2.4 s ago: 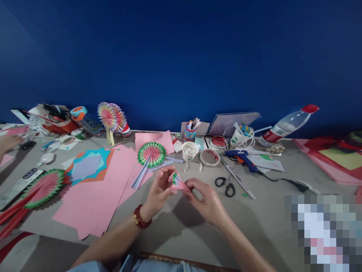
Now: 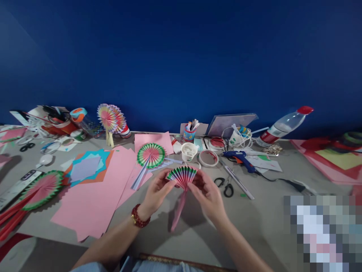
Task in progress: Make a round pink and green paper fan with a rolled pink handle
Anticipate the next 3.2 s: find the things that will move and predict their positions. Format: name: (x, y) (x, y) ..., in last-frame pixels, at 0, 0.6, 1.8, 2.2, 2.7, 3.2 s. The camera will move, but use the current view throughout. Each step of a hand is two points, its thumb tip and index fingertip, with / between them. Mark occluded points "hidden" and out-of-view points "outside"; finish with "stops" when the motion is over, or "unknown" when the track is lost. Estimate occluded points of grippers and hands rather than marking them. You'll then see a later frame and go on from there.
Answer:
pink and green pleated paper fan: (183, 178) (184, 174) (185, 173) (185, 172) (177, 178) (172, 180)
rolled pink paper handle: (179, 211) (171, 206) (172, 205) (173, 209) (188, 225) (194, 214)
left hand: (175, 180)/(177, 173) (172, 177)/(173, 169) (171, 177)/(172, 174) (173, 176)/(172, 175) (174, 179)/(169, 178) (172, 173)/(174, 171)
right hand: (190, 183)/(191, 170) (194, 180)/(194, 175) (195, 178)/(197, 174) (195, 178)/(195, 172) (180, 194)/(184, 187) (179, 193)/(179, 189)

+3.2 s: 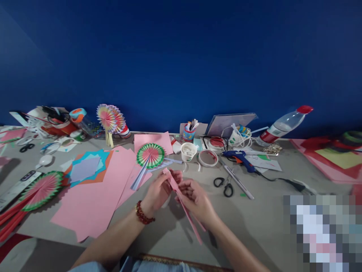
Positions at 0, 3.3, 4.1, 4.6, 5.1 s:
pink and green pleated paper fan: (171, 181) (170, 181) (174, 184) (174, 186) (182, 193)
rolled pink paper handle: (194, 215) (204, 216) (221, 205) (204, 196) (200, 191)
left hand: (171, 174)/(173, 171) (172, 179)/(176, 183) (176, 181)/(179, 186) (182, 186)/(181, 187) (189, 202)/(193, 190)
right hand: (178, 193)/(179, 189) (186, 189)/(189, 196) (209, 182)/(212, 188) (189, 185)/(192, 187) (187, 186)/(183, 184)

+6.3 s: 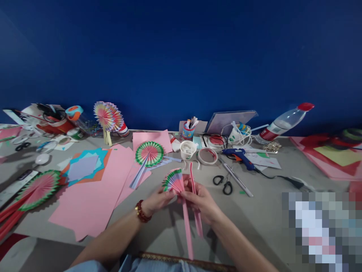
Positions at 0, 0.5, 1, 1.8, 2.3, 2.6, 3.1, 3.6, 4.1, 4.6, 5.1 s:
pink and green pleated paper fan: (175, 182) (178, 186) (175, 181) (168, 180) (168, 181) (168, 181) (172, 178) (176, 175) (169, 190) stops
rolled pink paper handle: (195, 199) (197, 199) (196, 194) (192, 199) (193, 201) (193, 202) (195, 196) (198, 191) (193, 198) stops
left hand: (174, 191)/(181, 196) (166, 201)/(180, 190) (179, 187)/(182, 184) (177, 186)/(179, 185) (177, 188)/(178, 185) unknown
right hand: (180, 191)/(178, 189) (185, 191)/(184, 187) (178, 192)/(181, 184) (178, 192)/(181, 195) (179, 193)/(183, 195) (180, 192)/(182, 195) (181, 188)/(184, 192) (185, 185)/(188, 188) (179, 190)/(183, 197) (178, 193)/(183, 196) (180, 189)/(184, 196)

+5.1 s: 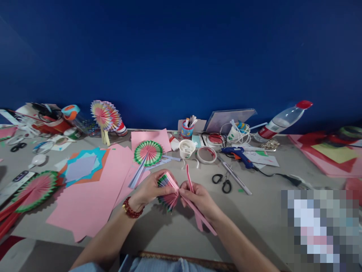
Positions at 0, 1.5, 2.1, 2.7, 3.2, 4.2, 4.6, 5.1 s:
pink and green pleated paper fan: (169, 189) (168, 192) (174, 183) (176, 182) (181, 181) (177, 185) (180, 182) (182, 183)
rolled pink paper handle: (193, 196) (191, 192) (197, 193) (194, 191) (199, 190) (194, 196) stops
left hand: (176, 189)/(173, 183) (169, 174)/(168, 170) (181, 194)/(178, 172) (173, 185)/(176, 179) (169, 192)/(170, 168) (173, 184)/(171, 169) (173, 183)/(171, 166) (181, 191)/(188, 183)
right hand: (180, 189)/(183, 196) (177, 194)/(179, 194) (182, 185)/(183, 187) (181, 186)/(181, 193) (184, 188)/(187, 188) (179, 190)/(180, 189) (184, 188)/(183, 190) (181, 191)/(182, 192)

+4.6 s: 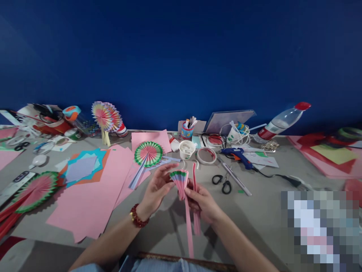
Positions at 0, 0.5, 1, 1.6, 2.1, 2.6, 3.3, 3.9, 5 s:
pink and green pleated paper fan: (180, 182) (182, 184) (187, 198) (177, 187) (170, 184) (168, 181) (172, 184) (170, 183) (168, 181)
rolled pink paper handle: (196, 198) (194, 198) (201, 199) (199, 197) (191, 191) (184, 187) (184, 189) (187, 193) (188, 192)
left hand: (173, 183)/(171, 166) (181, 191)/(188, 184) (170, 188)/(192, 187) (166, 183)/(171, 171) (165, 174)/(172, 180) (166, 171)/(170, 177) (168, 176)/(172, 178) (167, 178)/(172, 179) (163, 175)/(168, 177)
right hand: (185, 188)/(183, 190) (181, 191)/(182, 193) (189, 190)/(184, 194) (181, 195)/(178, 189) unknown

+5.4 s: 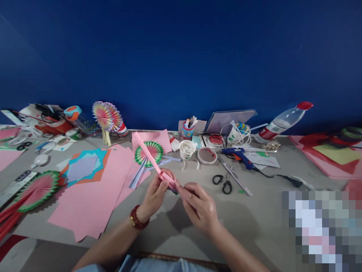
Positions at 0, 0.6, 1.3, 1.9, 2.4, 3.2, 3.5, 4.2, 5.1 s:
pink and green pleated paper fan: (169, 181) (168, 181) (166, 181) (168, 187) (171, 190) (176, 184) (173, 187) (172, 194) (171, 192)
rolled pink paper handle: (186, 195) (181, 192) (179, 195) hidden hidden hidden (184, 223) (158, 226) (157, 223)
left hand: (166, 179)/(171, 180) (167, 179)/(172, 179) (163, 175)/(170, 179) (169, 180)/(175, 179) (165, 179)/(178, 182) (174, 182)/(175, 176) (172, 179)/(177, 171) (177, 184)/(180, 194) (173, 179)/(178, 188)
right hand: (187, 197)/(175, 184) (185, 197)/(173, 186) (178, 198)/(169, 184) (173, 197)/(172, 186) (172, 197)/(175, 195) (178, 192)/(183, 195) (173, 199)/(179, 195) (183, 186)/(181, 185) (188, 197)/(186, 198)

